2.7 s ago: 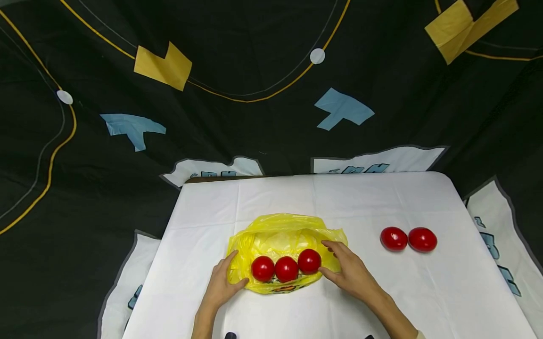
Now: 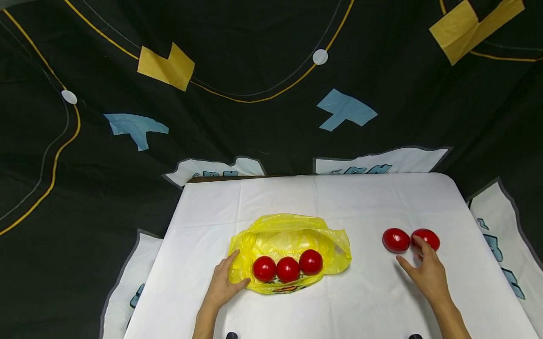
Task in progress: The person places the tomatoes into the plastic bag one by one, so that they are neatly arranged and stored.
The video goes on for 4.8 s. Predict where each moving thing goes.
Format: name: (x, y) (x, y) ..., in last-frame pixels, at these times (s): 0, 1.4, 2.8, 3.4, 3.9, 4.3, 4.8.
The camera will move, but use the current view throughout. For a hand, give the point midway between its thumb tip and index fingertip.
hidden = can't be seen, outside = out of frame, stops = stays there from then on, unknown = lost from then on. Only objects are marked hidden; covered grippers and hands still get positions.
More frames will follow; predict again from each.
red tomato: (395, 240) (395, 239) (392, 243) (379, 241) (362, 240) (349, 240) (332, 241)
right hand: (397, 246) (392, 242) (386, 243) (372, 240) (355, 239) (342, 239) (324, 241)

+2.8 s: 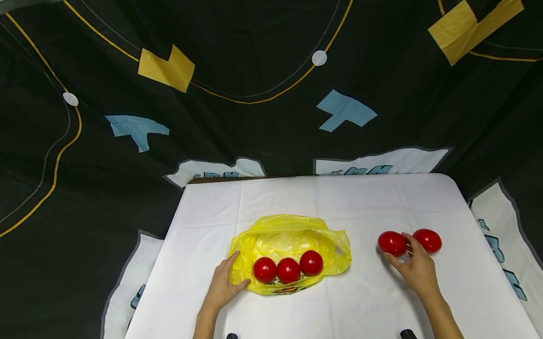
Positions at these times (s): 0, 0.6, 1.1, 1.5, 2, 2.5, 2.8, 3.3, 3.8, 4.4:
red tomato: (392, 244) (379, 242) (362, 241) (349, 240) (332, 242) (311, 246) (301, 247) (294, 249) (290, 250) (284, 249)
right hand: (386, 244) (373, 241) (355, 240) (343, 240) (325, 242) (305, 245) (294, 247) (287, 247) (284, 247) (277, 246)

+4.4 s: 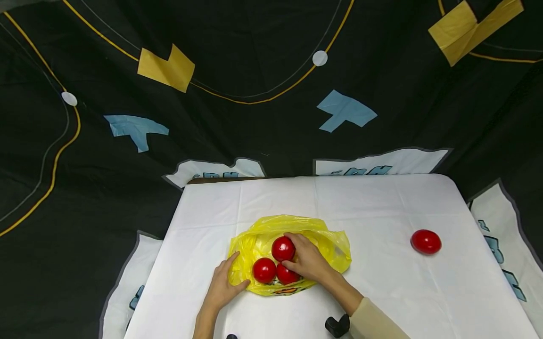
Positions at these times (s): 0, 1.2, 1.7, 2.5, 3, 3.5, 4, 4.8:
right hand: (277, 247) (271, 247) (271, 247) (271, 247) (271, 245) (280, 246) (303, 244) (379, 235)

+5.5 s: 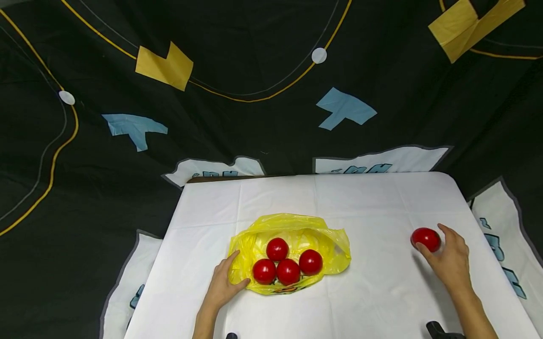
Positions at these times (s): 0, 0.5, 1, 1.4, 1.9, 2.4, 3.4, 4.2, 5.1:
red tomato: (426, 240) (426, 240) (425, 242) (422, 245) (412, 243) (386, 242) (338, 246) (317, 247) (300, 244)
right hand: (421, 235) (420, 240) (422, 243) (418, 245) (406, 242) (379, 242) (332, 246) (310, 247) (294, 242)

